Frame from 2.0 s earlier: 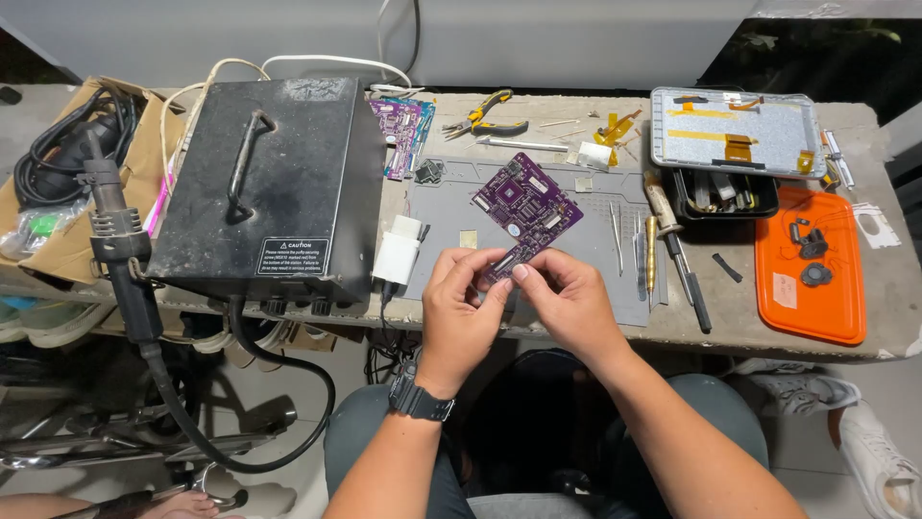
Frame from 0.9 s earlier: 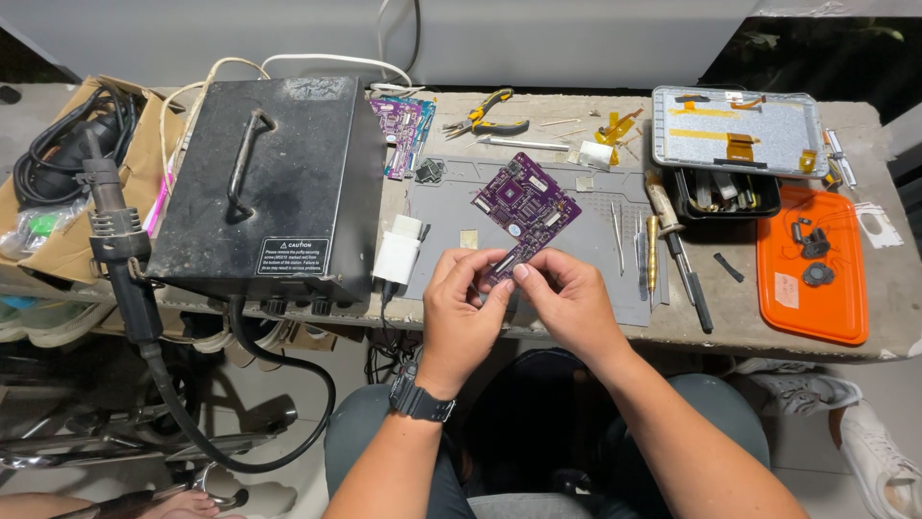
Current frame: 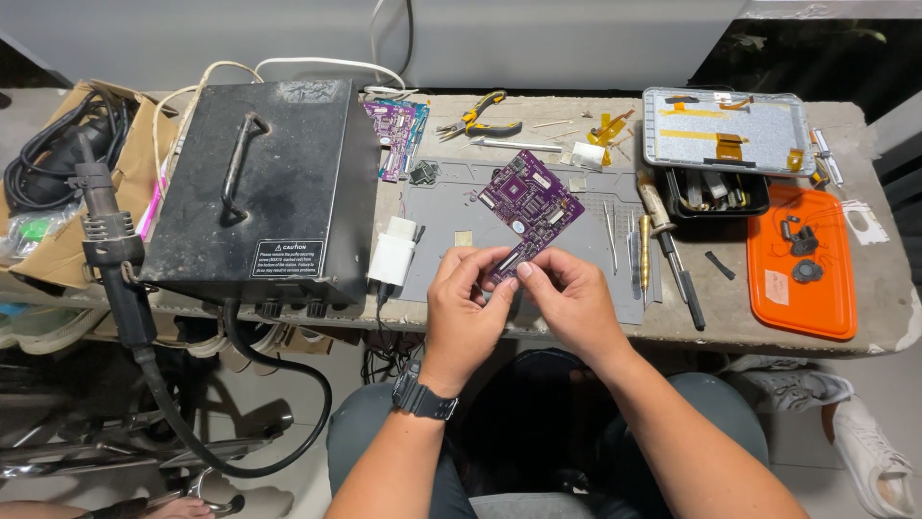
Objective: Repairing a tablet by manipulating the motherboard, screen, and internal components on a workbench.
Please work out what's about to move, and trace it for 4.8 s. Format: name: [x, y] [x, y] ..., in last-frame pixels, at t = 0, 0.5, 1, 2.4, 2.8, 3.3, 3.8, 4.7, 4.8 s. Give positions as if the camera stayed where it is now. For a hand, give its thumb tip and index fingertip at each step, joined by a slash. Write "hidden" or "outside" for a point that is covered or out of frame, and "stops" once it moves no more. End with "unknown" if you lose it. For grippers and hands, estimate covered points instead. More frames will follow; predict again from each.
purple L-shaped motherboard: [529, 205] [546, 201] [545, 202] [533, 205] [535, 203] [536, 206] [535, 204] [498, 194] [500, 195]
left hand: [512, 280]/[507, 248] [527, 278]/[520, 244] [526, 278]/[519, 245] [515, 278]/[508, 247] [513, 279]/[506, 247] [509, 277]/[505, 248] [517, 277]/[509, 244] [494, 262]/[497, 233] [494, 261]/[497, 232]
right hand: [521, 264]/[516, 276] [537, 264]/[532, 276] [536, 264]/[529, 275] [520, 264]/[515, 275] [522, 264]/[516, 274] [521, 268]/[514, 278] [521, 259]/[513, 269] [482, 300]/[489, 244] [483, 300]/[490, 243]

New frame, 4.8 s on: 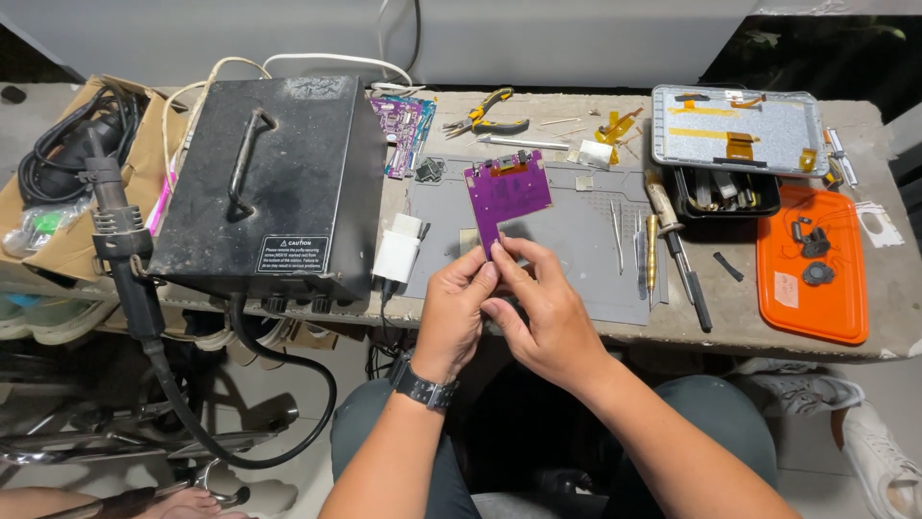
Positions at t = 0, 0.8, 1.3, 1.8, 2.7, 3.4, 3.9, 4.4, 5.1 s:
purple L-shaped motherboard: [506, 193] [533, 201] [546, 186] [516, 210] [497, 226] [506, 212] [494, 222] [454, 225] [435, 220]
left hand: [499, 259]/[502, 231] [531, 280]/[519, 242] [553, 288]/[556, 278] [549, 333]/[541, 304] [549, 330]/[542, 305] [535, 311]/[514, 277] [507, 295]/[481, 263] [487, 276]/[459, 255] [476, 270]/[445, 253]
right hand: [487, 298]/[495, 242] [541, 256]/[537, 238] [556, 233]/[551, 223] [543, 246]/[536, 237] [535, 254]/[526, 246] [535, 258]/[539, 233] [505, 273]/[517, 255] [530, 255]/[525, 245] [508, 283]/[501, 279]

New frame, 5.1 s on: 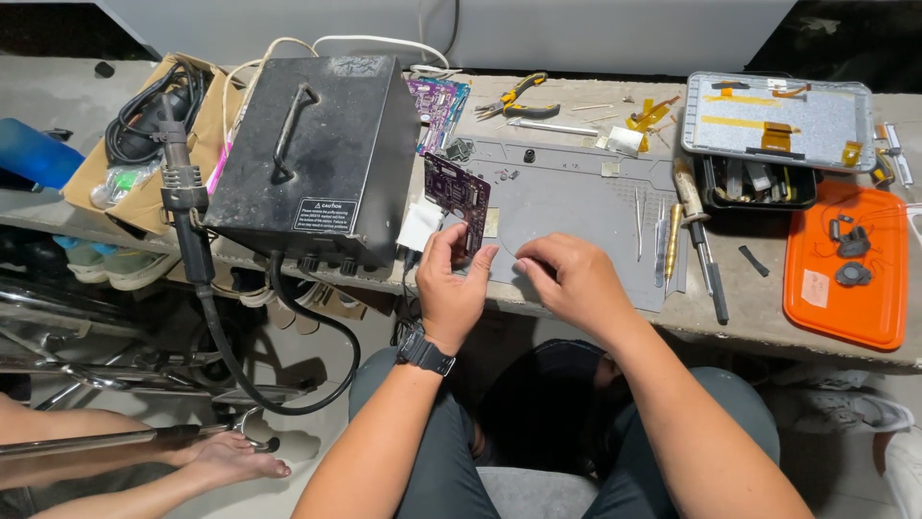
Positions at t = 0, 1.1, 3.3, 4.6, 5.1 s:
purple L-shaped motherboard: [458, 196] [463, 194] [473, 196] [439, 198] [445, 194]
right hand: [523, 262]/[517, 257] [521, 269]/[517, 264] [483, 507]/outside [506, 247]/[500, 228] [490, 234]/[483, 218]

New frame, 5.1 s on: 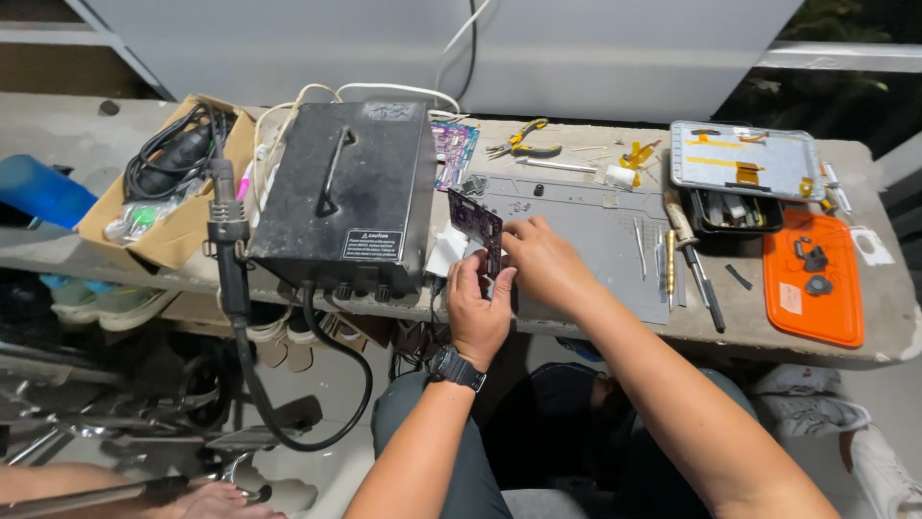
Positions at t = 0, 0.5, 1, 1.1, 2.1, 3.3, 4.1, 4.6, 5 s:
purple L-shaped motherboard: [477, 226] [478, 229] [502, 224] [503, 224] [574, 211] [570, 222] [568, 221] [570, 221] [518, 189]
left hand: [513, 270]/[485, 254] [512, 273]/[485, 255] [523, 275]/[503, 253] [523, 275]/[503, 253] [551, 261]/[552, 235] [542, 258]/[536, 230] [541, 258]/[535, 232] [550, 270]/[548, 243] [517, 246]/[527, 229]
right hand: [510, 262]/[503, 248] [553, 251]/[546, 223] [726, 293]/[725, 265] [726, 294]/[718, 270] [617, 229]/[613, 210] [607, 246]/[607, 230] [605, 248]/[603, 228] [613, 234]/[609, 218] [615, 236]/[607, 230]

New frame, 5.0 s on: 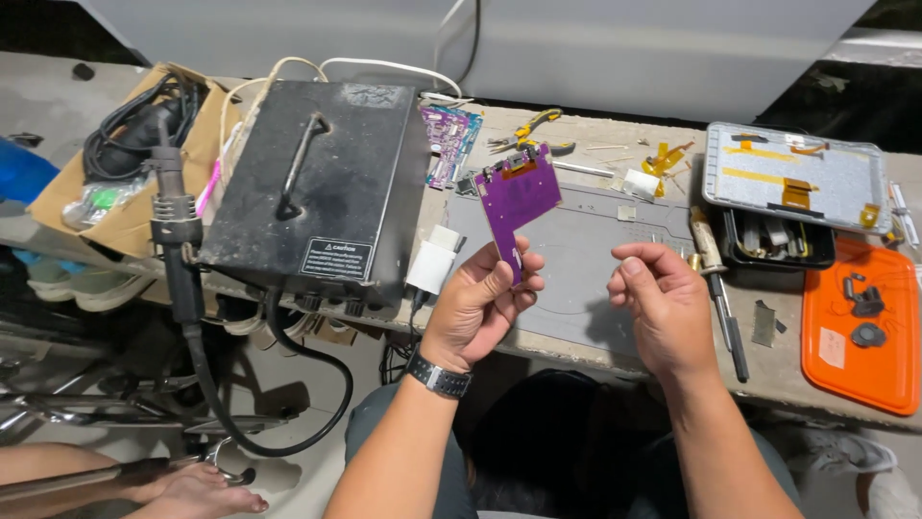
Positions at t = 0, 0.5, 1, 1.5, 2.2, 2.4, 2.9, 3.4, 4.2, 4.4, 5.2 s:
purple L-shaped motherboard: [517, 196] [518, 193] [513, 216] [521, 221] [522, 230] [529, 227] [527, 213] [466, 125] [449, 133] stops
left hand: [511, 264]/[525, 243] [522, 264]/[524, 238] [538, 276]/[512, 257] [537, 283]/[517, 260] [550, 293]/[528, 266] [562, 306]/[540, 261] [562, 305]/[532, 251] [534, 276]/[528, 259] [501, 264]/[501, 258] [505, 265]/[506, 260] [563, 287]/[567, 280]
right hand: [628, 257]/[620, 248] [615, 256]/[607, 287] [556, 271]/[554, 262] [548, 273]/[542, 268] [551, 277]/[548, 273] [563, 273]/[559, 268] [569, 261]/[572, 248] [495, 156]/[503, 149] [462, 153]/[466, 152] [493, 176]/[494, 170] [578, 286]/[558, 277]

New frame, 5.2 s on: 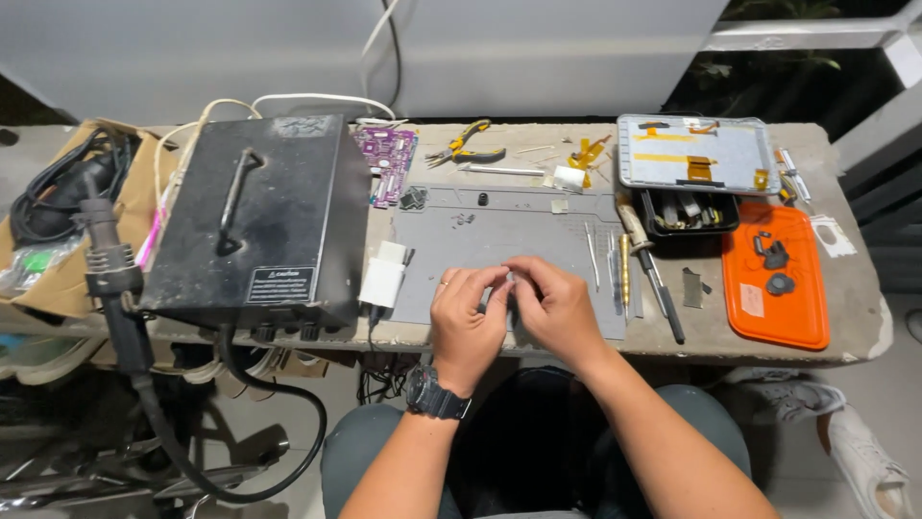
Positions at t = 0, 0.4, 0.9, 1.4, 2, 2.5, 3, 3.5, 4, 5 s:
tablet screen assembly with yellow tape: [696, 153] [696, 153] [696, 153] [696, 153] [696, 153] [692, 148] [558, 238] [510, 281] [507, 283] [523, 279]
left hand: [507, 280]/[508, 272] [507, 268]/[507, 289] [509, 268]/[503, 277] [499, 267]/[493, 298] [505, 273]/[503, 264] [501, 275]/[500, 267] [425, 281]/[423, 262] [499, 292]/[481, 266] [500, 296]/[482, 271] [597, 301]/[597, 288]
right hand: [523, 277]/[503, 271] [523, 279]/[517, 289] [542, 266]/[534, 274] [537, 272]/[539, 273] [762, 173]/[775, 161] [764, 162]/[771, 152] [636, 260]/[638, 245] [571, 299]/[582, 272] [576, 303]/[574, 283] [679, 206]/[700, 192]

